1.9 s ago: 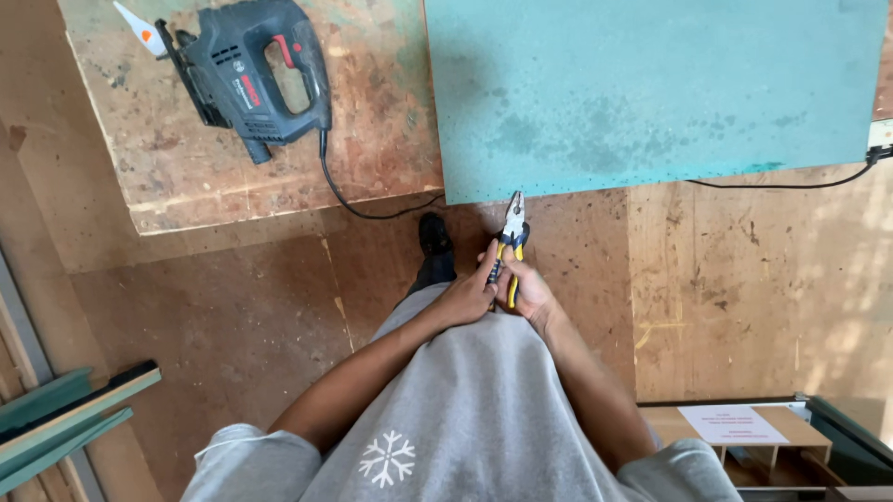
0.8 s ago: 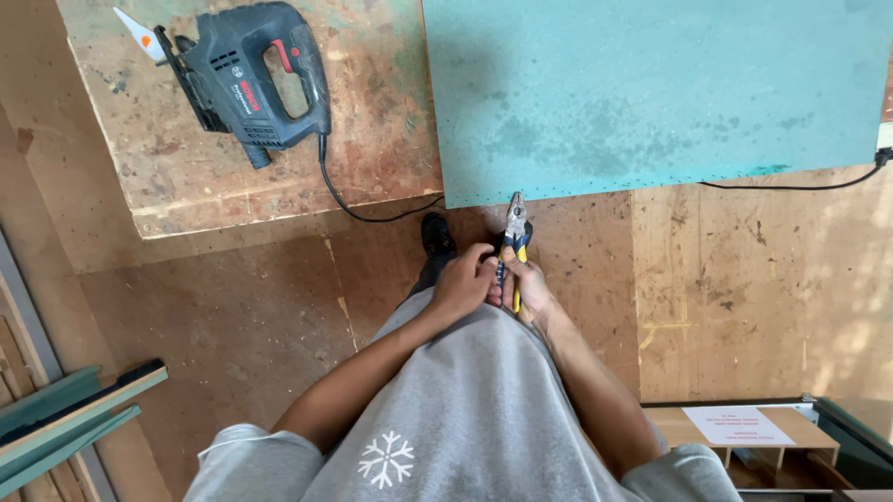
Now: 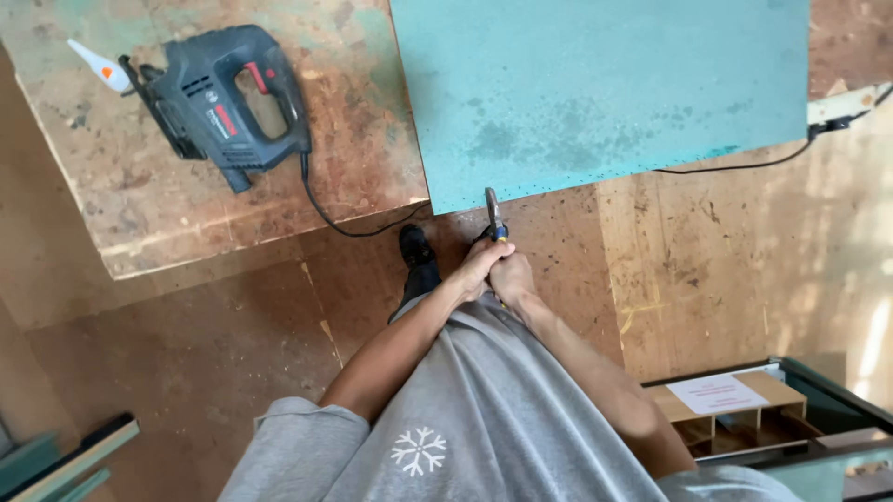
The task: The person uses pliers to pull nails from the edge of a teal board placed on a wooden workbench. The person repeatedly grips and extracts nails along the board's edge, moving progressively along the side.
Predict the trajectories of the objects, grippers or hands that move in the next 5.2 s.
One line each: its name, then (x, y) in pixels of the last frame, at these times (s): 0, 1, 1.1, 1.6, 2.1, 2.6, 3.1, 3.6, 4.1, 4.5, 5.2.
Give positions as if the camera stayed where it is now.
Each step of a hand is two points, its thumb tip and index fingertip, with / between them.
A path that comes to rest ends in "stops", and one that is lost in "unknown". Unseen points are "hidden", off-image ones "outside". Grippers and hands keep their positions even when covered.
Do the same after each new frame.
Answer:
yellow and blue handled pliers: (498, 233) (527, 245) (553, 235) (568, 200) (564, 206) (568, 206) (571, 202) (570, 203) (541, 246) (579, 210) (585, 210)
left hand: (515, 243)/(509, 250) (524, 266)/(526, 258) (535, 250)/(540, 239) (557, 222)/(555, 208) (560, 221)/(552, 213) (534, 192)/(520, 132) (526, 195)/(517, 136) (553, 165)/(566, 156) (533, 189)/(544, 192) (406, 125)/(400, 109) (553, 164)/(545, 121)
right hand: (489, 246)/(489, 266) (518, 269)/(520, 277) (543, 265)/(538, 259) (568, 230)/(550, 221) (561, 217)/(549, 227) (564, 220)/(544, 233) (567, 219)/(546, 231) (568, 232)/(538, 246) (535, 293)/(507, 278) (575, 244)/(562, 239) (585, 223)/(563, 241)

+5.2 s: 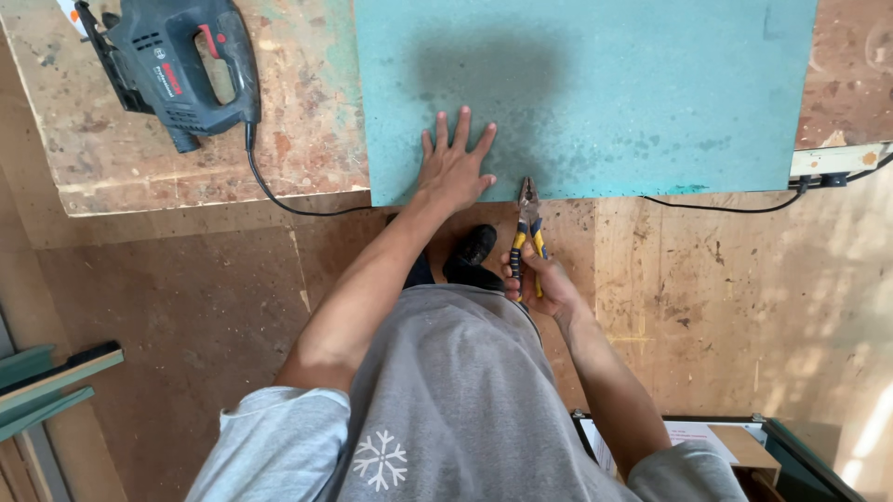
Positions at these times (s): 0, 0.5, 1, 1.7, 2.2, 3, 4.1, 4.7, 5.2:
yellow and blue handled pliers: (529, 229) (532, 228) (510, 210) (531, 222) (528, 229) (495, 234) (518, 218) stops
left hand: (493, 176)/(492, 130) (485, 206)/(495, 131) (503, 177)/(519, 156) (367, 115)/(370, 108) (521, 234)/(516, 232) (485, 243)/(478, 235) (521, 233)/(517, 228) (523, 234)/(518, 228) (526, 226)/(522, 224)
right hand: (526, 241)/(501, 256) (527, 241)/(505, 262) (502, 233)/(472, 249) (512, 249)/(496, 238) (510, 253)/(496, 253) (480, 265)/(472, 269) (530, 235)/(527, 244) (539, 227)/(529, 242) (537, 218)/(542, 237)

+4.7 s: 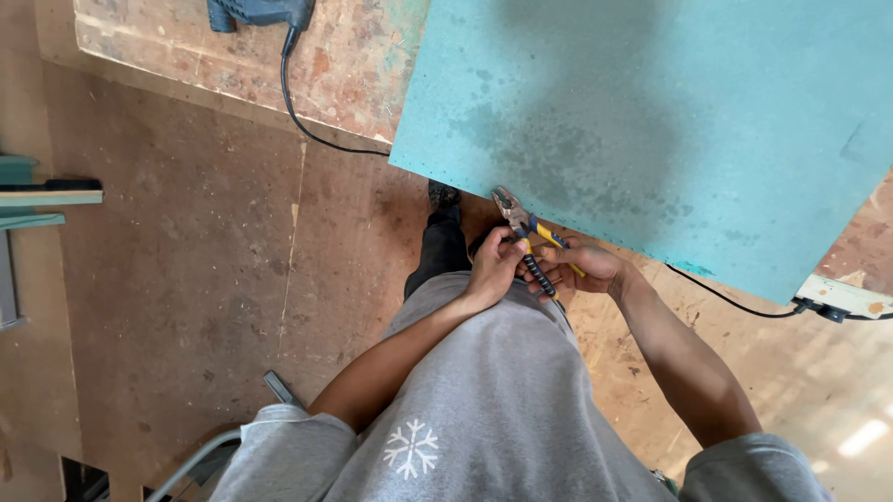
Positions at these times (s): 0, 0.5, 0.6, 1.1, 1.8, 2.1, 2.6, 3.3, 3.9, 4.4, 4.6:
yellow and blue handled pliers: (526, 227) (527, 227) (529, 227) (535, 225) (508, 216) (537, 230) (499, 244) (516, 229) (523, 225) (520, 224) (512, 230)
left hand: (523, 244)/(521, 236) (528, 238)/(526, 234) (527, 242)/(527, 248) (547, 160)/(591, 69) (551, 154)/(586, 61) (476, 116)/(480, 126) (483, 195)/(490, 196) (408, 63)/(402, 29) (525, 132)/(550, 76) (514, 147)/(555, 75) (518, 143)/(562, 74)
right hand: (539, 247)/(525, 256) (542, 236)/(539, 255) (540, 235)/(538, 252) (542, 253)/(537, 240) (519, 256)/(516, 272) (531, 267)/(515, 279) (481, 289)/(466, 272) (520, 265)/(505, 265) (534, 247)/(532, 254) (528, 243)/(524, 263) (523, 249)/(516, 274)

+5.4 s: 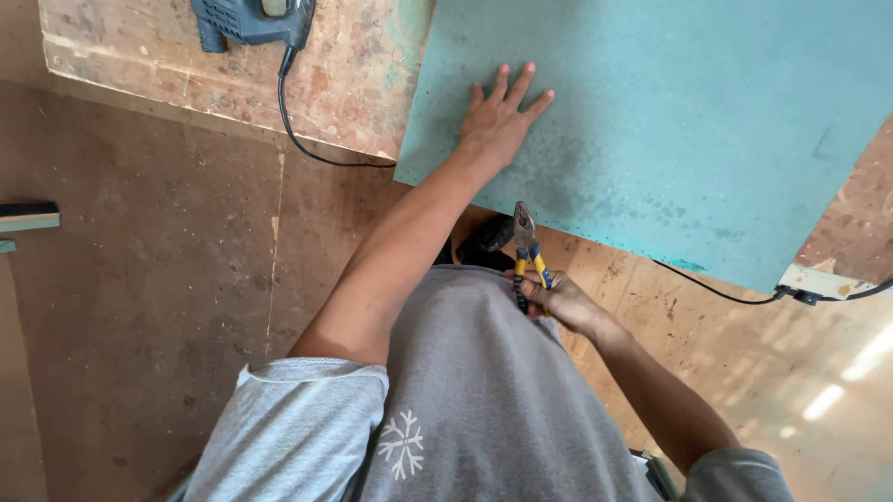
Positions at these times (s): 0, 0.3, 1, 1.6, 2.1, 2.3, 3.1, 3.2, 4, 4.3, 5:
yellow and blue handled pliers: (527, 248) (551, 268) (546, 236) (508, 238) (511, 237) (511, 235) (515, 237) (515, 238) (520, 234) (520, 234) (536, 243)
left hand: (488, 133)/(550, 92) (488, 133)/(550, 90) (522, 298)/(515, 279) (523, 302)/(510, 300) (520, 292)/(516, 298) (523, 289)/(518, 305) (534, 281)/(520, 318) (538, 283)/(524, 316) (503, 150)/(523, 62) (505, 151)/(525, 67) (503, 196)/(521, 176)
right hand: (518, 285)/(507, 276) (541, 295)/(528, 286) (525, 264)/(513, 250) (510, 275)/(489, 258) (529, 251)/(498, 261) (529, 250)/(499, 263) (526, 249)/(505, 263) (525, 249)/(511, 267) (534, 247)/(513, 260) (534, 250)/(515, 265) (533, 274)/(510, 267)

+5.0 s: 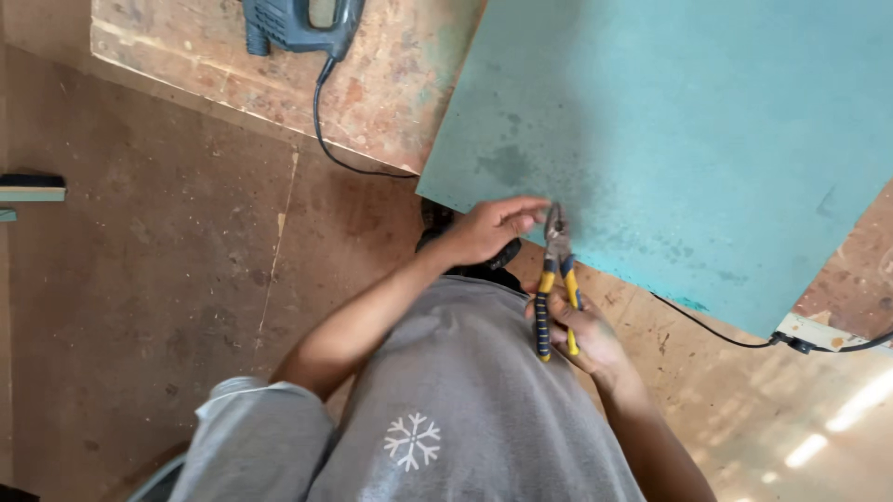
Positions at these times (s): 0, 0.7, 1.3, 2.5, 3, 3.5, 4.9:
yellow and blue handled pliers: (557, 265) (512, 276) (519, 251) (522, 257) (531, 251) (524, 252) (518, 253)
left hand: (531, 217)/(549, 200) (505, 198)/(513, 188) (467, 99)/(478, 78) (521, 165)/(548, 98) (522, 164)/(550, 97) (518, 210)/(532, 188) (496, 158)/(522, 94)
right hand: (552, 295)/(529, 286) (495, 318)/(478, 286) (515, 276)/(489, 274) (515, 269)/(500, 290) (527, 270)/(506, 292) (513, 282)/(486, 286) (519, 269)/(505, 286)

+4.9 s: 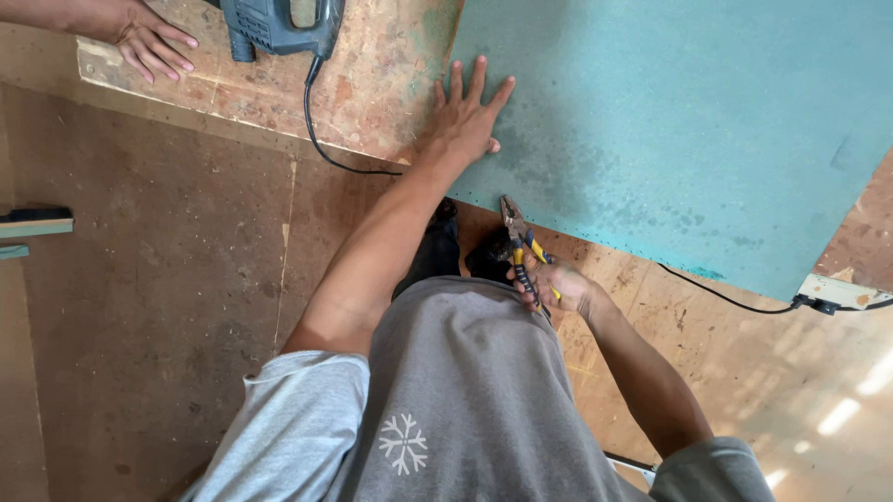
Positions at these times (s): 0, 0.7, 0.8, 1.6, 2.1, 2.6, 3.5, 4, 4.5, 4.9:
yellow and blue handled pliers: (520, 240) (522, 244) (524, 247) (510, 230) (513, 240) (513, 237) (512, 237) (513, 233) (502, 237) (500, 237)
left hand: (490, 146)/(510, 78) (466, 133)/(511, 81) (485, 134)/(514, 86) (512, 190)/(521, 171) (383, 80)/(389, 77) (481, 147)/(515, 88) (482, 145)/(511, 92) (502, 266)/(503, 236) (483, 277)/(486, 235) (482, 268)/(489, 229)
right hand: (523, 256)/(511, 275) (523, 258)/(517, 283) (525, 261)/(518, 287) (495, 268)/(473, 266) (505, 272)/(491, 273) (514, 252)/(500, 276) (495, 266)/(482, 259) (501, 252)/(501, 267) (496, 252)/(497, 277) (502, 248)/(477, 250)

